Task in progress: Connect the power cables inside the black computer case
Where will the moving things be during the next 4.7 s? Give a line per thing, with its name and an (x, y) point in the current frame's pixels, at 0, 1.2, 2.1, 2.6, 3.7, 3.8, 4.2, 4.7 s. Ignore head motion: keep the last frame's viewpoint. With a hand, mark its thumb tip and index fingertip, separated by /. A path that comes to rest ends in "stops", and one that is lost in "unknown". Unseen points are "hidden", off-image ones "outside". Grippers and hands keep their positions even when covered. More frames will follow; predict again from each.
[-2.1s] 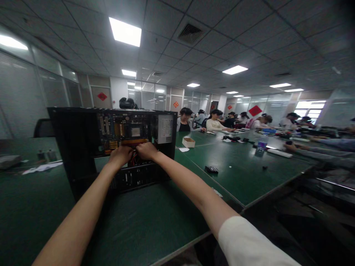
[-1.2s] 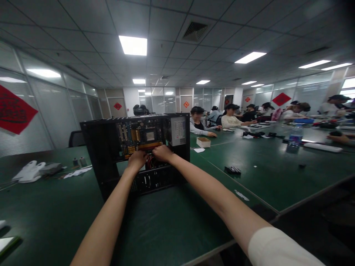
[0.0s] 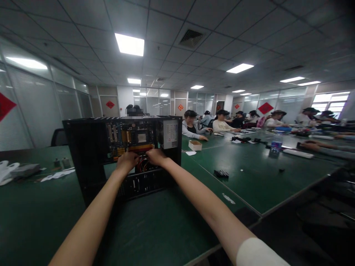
black computer case: (128, 156) (128, 156) (128, 156) (128, 156) (133, 160) (132, 161) (134, 160) (137, 162)
multicolored power cable bundle with connector: (142, 161) (142, 161) (143, 162) (146, 160) (150, 170) stops
left hand: (139, 158)/(139, 158) (139, 157)/(139, 158) (140, 158)/(140, 158) (138, 156)/(138, 157) (137, 176)/(136, 177) (138, 177)/(136, 176) (138, 177)/(136, 177) (137, 178)/(134, 183)
right hand: (148, 158)/(148, 157) (149, 156)/(148, 157) (150, 157)/(148, 157) (149, 154)/(148, 154) (164, 177)/(163, 169) (165, 179)/(163, 168) (167, 177)/(166, 167) (172, 182)/(167, 173)

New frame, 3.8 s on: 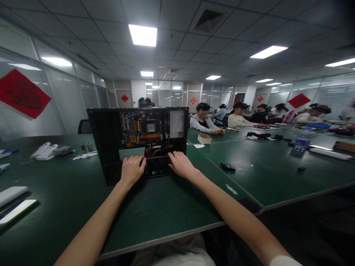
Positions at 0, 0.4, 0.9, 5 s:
black computer case: (140, 143) (142, 143) (144, 144) (71, 169)
right hand: (170, 164)/(169, 155) (172, 162)/(172, 154) (175, 166)/(172, 159) (42, 244)/(42, 249)

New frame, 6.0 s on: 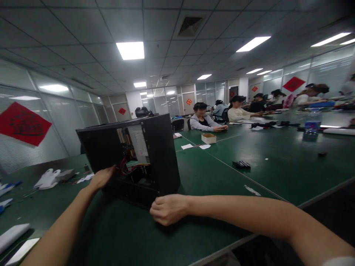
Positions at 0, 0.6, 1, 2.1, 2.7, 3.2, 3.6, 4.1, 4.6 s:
black computer case: (132, 157) (142, 153) (142, 151) (140, 151) stops
left hand: (116, 167)/(118, 170) (140, 173)/(131, 176) (143, 174)/(129, 180) (142, 174)/(132, 177) (140, 173)/(133, 174) (139, 173)/(133, 173) (140, 174)/(131, 171) stops
right hand: (157, 218)/(161, 215) (183, 181)/(182, 179) (174, 168)/(173, 164) (168, 178)/(160, 186) (189, 166)/(189, 170) (194, 177)/(202, 181) (271, 203)/(276, 210) (278, 207)/(283, 214) (258, 204)/(281, 217)

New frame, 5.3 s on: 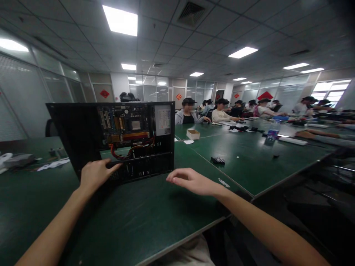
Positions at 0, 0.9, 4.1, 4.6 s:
multicolored power cable bundle with connector: (124, 154) (126, 155) (146, 155) (147, 153)
right hand: (173, 182)/(169, 183) (129, 164)/(129, 153) (153, 158)/(154, 157) (150, 159)/(152, 157)

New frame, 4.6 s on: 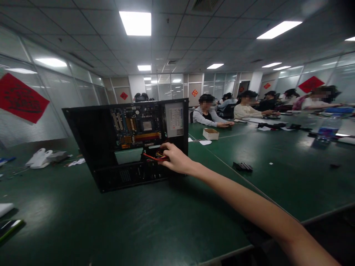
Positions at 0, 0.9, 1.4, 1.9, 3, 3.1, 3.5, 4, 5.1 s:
multicolored power cable bundle with connector: (157, 156) (150, 137) (152, 144) (155, 143) (155, 144) (155, 144) (156, 142) (153, 144) (152, 150)
right hand: (159, 163)/(162, 161) (145, 120)/(149, 140) (143, 128)/(145, 148) (148, 128)/(150, 144) (146, 129)/(148, 143) (146, 129)/(147, 142) (150, 126)/(151, 138) (147, 128)/(149, 140) (161, 148)/(161, 147)

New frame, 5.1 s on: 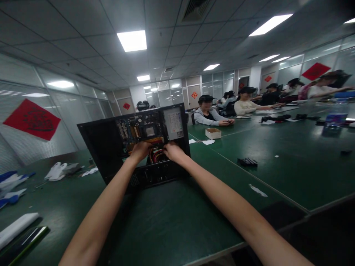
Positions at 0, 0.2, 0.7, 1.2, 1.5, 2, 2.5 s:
left hand: (152, 150)/(154, 148) (151, 152)/(153, 150) (149, 153)/(152, 151) (151, 152)/(151, 152) (150, 153)/(149, 153) (152, 154)/(150, 158) (152, 153)/(150, 158)
right hand: (164, 151)/(165, 150) (163, 152)/(164, 150) (163, 154)/(163, 153) (163, 154)/(163, 151) (156, 151)/(155, 149) stops

